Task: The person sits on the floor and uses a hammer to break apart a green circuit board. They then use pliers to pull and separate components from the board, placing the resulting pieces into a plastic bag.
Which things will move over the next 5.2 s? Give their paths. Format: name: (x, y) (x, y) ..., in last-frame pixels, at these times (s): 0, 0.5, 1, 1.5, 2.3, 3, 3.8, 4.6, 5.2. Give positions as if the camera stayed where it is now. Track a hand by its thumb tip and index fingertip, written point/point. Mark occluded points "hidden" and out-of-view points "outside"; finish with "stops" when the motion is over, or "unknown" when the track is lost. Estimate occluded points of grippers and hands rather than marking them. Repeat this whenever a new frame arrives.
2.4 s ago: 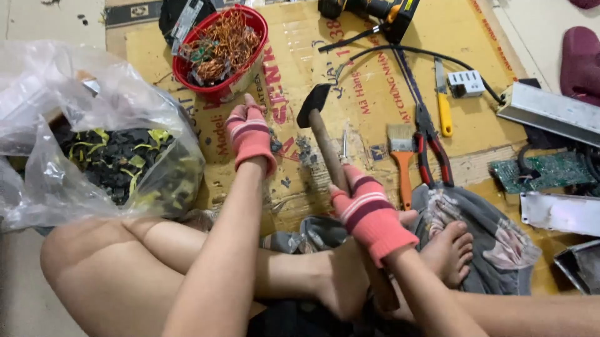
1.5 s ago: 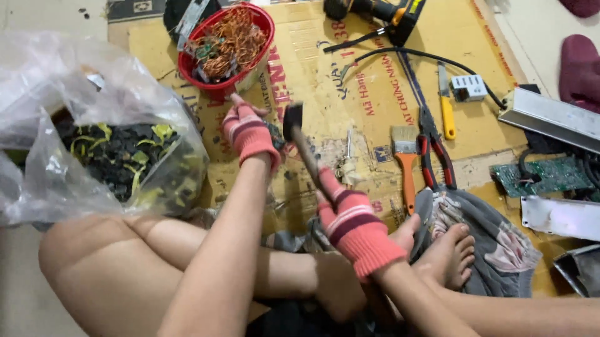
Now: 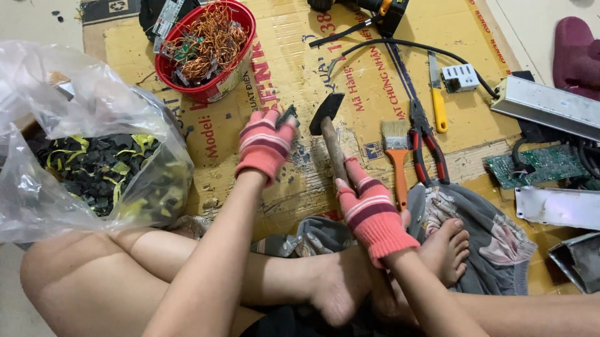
wooden-handled hammer: (337, 161) (329, 152) (330, 139) (338, 139) (360, 110) (343, 172) (354, 168) (342, 162) (328, 187)
small green circuit board: (286, 117) (294, 119) (291, 118) (293, 118) (281, 122) (284, 134) (303, 150) (280, 145) (273, 152)
left hand: (294, 122)/(283, 116) (287, 121)/(279, 117) (277, 117)/(275, 121) (284, 120)/(284, 124) (300, 141)/(264, 126) (289, 156)/(268, 142) (303, 173)/(279, 148) (263, 148)/(252, 142) (282, 175)/(251, 155)
right hand: (338, 180)/(347, 157) (325, 175)/(326, 151) (328, 164)/(329, 139) (352, 94)/(361, 61) (355, 130)/(351, 122) (331, 197)/(342, 182) (350, 186)/(363, 167) (332, 187)/(341, 160) (326, 212)/(334, 187)

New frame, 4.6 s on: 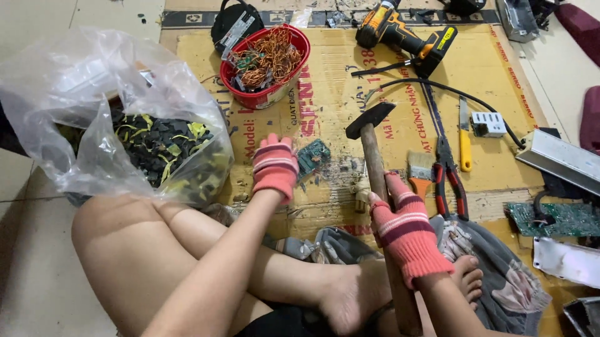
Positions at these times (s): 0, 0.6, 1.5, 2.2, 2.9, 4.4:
wooden-handled hammer: (376, 176) (357, 198) (360, 194) (345, 179) (341, 160) (358, 161)
small green circuit board: (312, 157) (306, 162) (300, 140) (284, 122) (278, 125) (311, 124)
left hand: (297, 157)/(288, 150) (311, 184)/(286, 161) (314, 143)/(296, 128) (252, 88)/(267, 99) (260, 98)/(260, 110) (291, 82)/(314, 91)
right hand: (364, 196)/(374, 175) (352, 220)/(361, 200) (361, 206)/(370, 184) (340, 198)/(348, 175) (346, 166)/(344, 168) (355, 190)/(355, 174)

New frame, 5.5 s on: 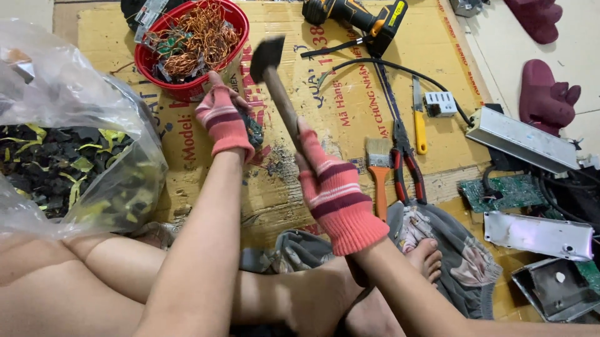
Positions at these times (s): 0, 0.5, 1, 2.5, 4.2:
wooden-handled hammer: (293, 129) (298, 142) (315, 112) (308, 167) (324, 168)
small green circuit board: (250, 127) (251, 129) (253, 132) (257, 123) (237, 140)
left hand: (213, 73)/(236, 96) (209, 78)/(233, 98) (214, 86)/(234, 103) (218, 84)/(238, 88) (140, 142)/(192, 116)
right hand: (298, 177)/(307, 169) (306, 167)/(310, 175) (315, 166)/(326, 164) (329, 157)/(331, 129) (314, 197)/(322, 189)

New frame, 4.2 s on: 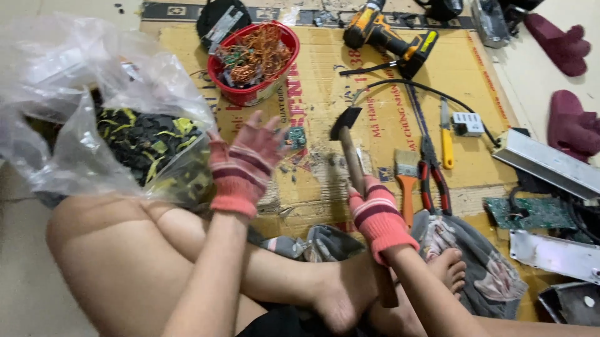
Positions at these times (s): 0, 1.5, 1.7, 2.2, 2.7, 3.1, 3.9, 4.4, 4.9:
wooden-handled hammer: (355, 172) (364, 212) stops
small green circuit board: (292, 139) (292, 139) (292, 139) (292, 139) (292, 139) (292, 139) (292, 139) (292, 139) (273, 141)
small copper wire piece: hidden hidden (291, 170) (279, 166) (286, 163) (288, 168) (275, 174) (276, 163) hidden
left hand: (215, 129)/(254, 113) (265, 174)/(295, 154) (247, 174)/(281, 154) (231, 154)/(260, 161) (252, 150)/(282, 161) (235, 151)/(262, 147) (252, 162)/(271, 163) (244, 176)/(263, 170) (213, 156)/(231, 146)
right hand: (350, 191)/(356, 187) (300, 182)/(303, 178) (285, 195)/(288, 187) (283, 177)/(285, 176) (285, 188)/(283, 186) (292, 189)/(289, 186) (270, 186)/(274, 194) (277, 177)/(273, 173) (284, 150)/(273, 129)

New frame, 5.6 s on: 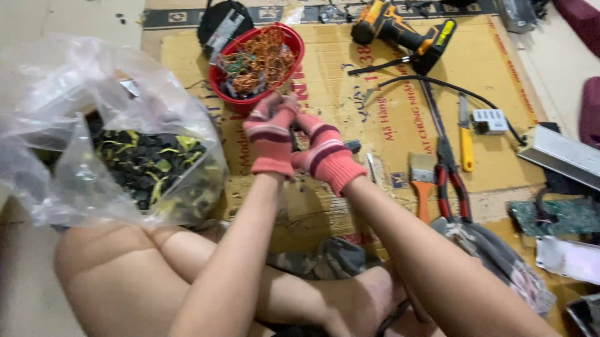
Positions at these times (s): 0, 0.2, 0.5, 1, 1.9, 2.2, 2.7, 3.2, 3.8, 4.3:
wooden-handled hammer: (354, 148) (354, 148) (372, 184) (357, 183) (305, 186) (310, 158) (305, 153) (278, 181) (304, 182) (301, 145)
small green circuit board: (295, 134) (286, 142) (288, 148) (273, 143) (283, 152) (291, 160) (280, 152) (272, 149) (278, 150) (273, 149)
left hand: (295, 97)/(286, 91) (272, 93)/(274, 99) (265, 107)/(273, 116) (250, 105)/(257, 119) (251, 111)/(266, 112) (265, 117)/(273, 117) (246, 111)/(260, 112) (238, 113)/(252, 116) (248, 103)/(263, 110) (249, 105)/(261, 116)
right hand: (289, 158)/(288, 123) (336, 161)/(341, 138) (344, 195)/(353, 183) (341, 186)/(346, 168) (312, 196)/(312, 171) (323, 163)/(332, 131) (323, 186)/(325, 154) (315, 151)/(318, 110) (325, 208)/(321, 179) (335, 175)/(326, 152)

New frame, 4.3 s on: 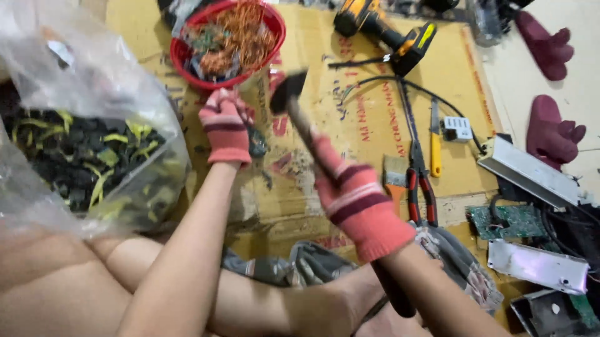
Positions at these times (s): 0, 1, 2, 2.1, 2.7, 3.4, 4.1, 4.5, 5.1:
wooden-handled hammer: (314, 150) (325, 127) (296, 174) (328, 171) (353, 165) (325, 167) (308, 175) (312, 176) (357, 187)
small green circuit board: (255, 140) (262, 138) (254, 135) (262, 136) (257, 128) (250, 137) (256, 131) (258, 131) (266, 139)
left hand: (230, 86)/(244, 101) (231, 82)/(248, 99) (235, 89)/(247, 104) (237, 88)/(248, 104) (237, 75)/(250, 94) (222, 78)/(235, 99) (231, 79)/(241, 100) (235, 89)/(239, 105) (210, 103)/(230, 107)
right hand: (328, 178)/(319, 151) (352, 125)/(340, 84) (334, 162)/(317, 143) (331, 171)/(317, 156) (347, 194)/(343, 166) (339, 176)/(332, 168) (345, 151)/(323, 145) (359, 179)/(343, 174) (326, 174)/(333, 149)

